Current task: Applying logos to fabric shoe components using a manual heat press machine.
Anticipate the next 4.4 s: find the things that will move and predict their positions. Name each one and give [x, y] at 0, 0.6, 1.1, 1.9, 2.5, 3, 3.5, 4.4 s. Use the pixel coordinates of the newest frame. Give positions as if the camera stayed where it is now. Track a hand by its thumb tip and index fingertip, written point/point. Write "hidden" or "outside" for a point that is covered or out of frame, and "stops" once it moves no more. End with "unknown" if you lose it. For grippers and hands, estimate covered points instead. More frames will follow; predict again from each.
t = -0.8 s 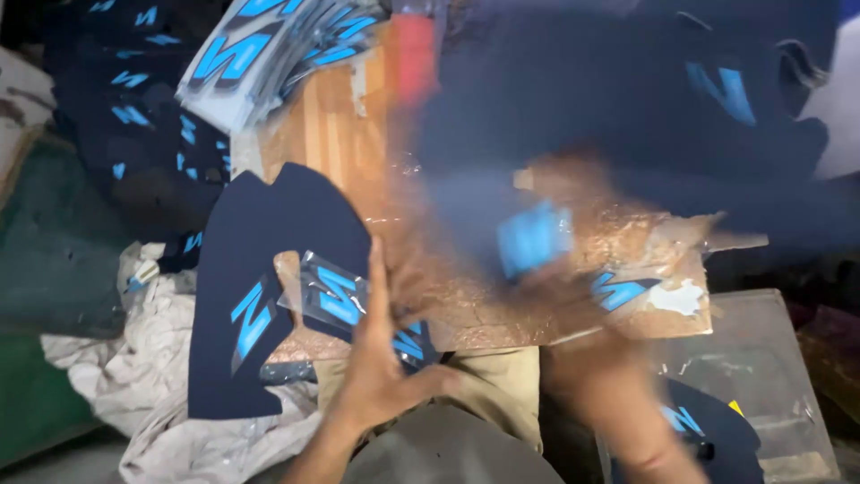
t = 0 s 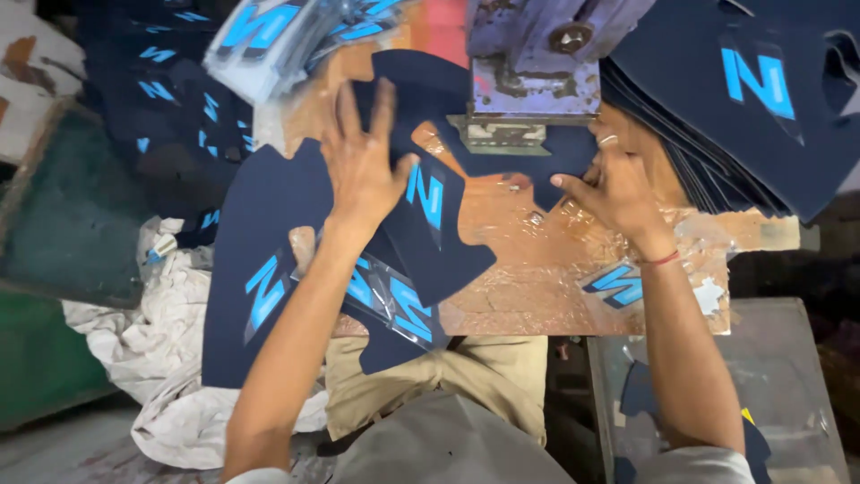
navy shoe upper with blue logo: [410, 148] [398, 132] [386, 148] [386, 148] [391, 151] [388, 148] [392, 151] [379, 147]
navy shoe upper with two blue logos: [293, 231] [293, 231] [293, 231] [293, 231] [293, 231] [293, 231] [293, 231] [300, 252]
clear film with blue logo: [615, 285] [616, 278] [531, 281] [505, 213] [491, 139] [490, 138] [491, 145] [504, 136]
clear film with blue logo: [383, 298] [383, 298] [383, 298] [383, 298] [383, 298] [383, 298] [383, 298] [351, 301]
left hand: [415, 165]/[390, 93] [433, 205]/[439, 167] [466, 289]/[453, 212] [461, 217]/[434, 159] [440, 152]/[397, 86] [435, 150]/[395, 91] [437, 149]/[398, 87] [333, 316]/[293, 219]
right hand: [557, 180]/[588, 122] [598, 259]/[614, 219] [548, 264]/[545, 251] [543, 174]/[558, 172] [546, 156]/[545, 142] [537, 162]/[540, 151] [542, 163]/[545, 152] [329, 262]/[332, 254]

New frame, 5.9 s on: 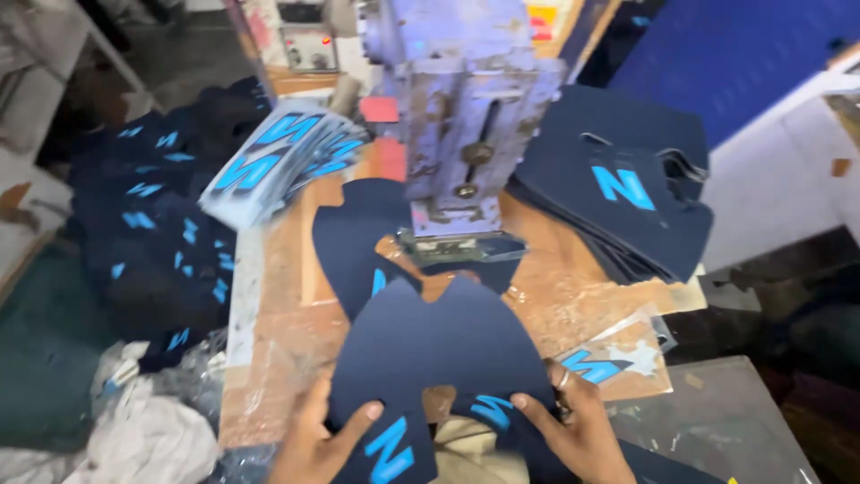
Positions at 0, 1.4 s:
navy shoe upper with blue logo: [370, 249] [401, 234]
navy shoe upper with two blue logos: [437, 370] [722, 108]
left hand: [376, 409]/[356, 362] [395, 294]/[352, 245]
right hand: [516, 399]/[523, 366] [771, 77]/[778, 70]

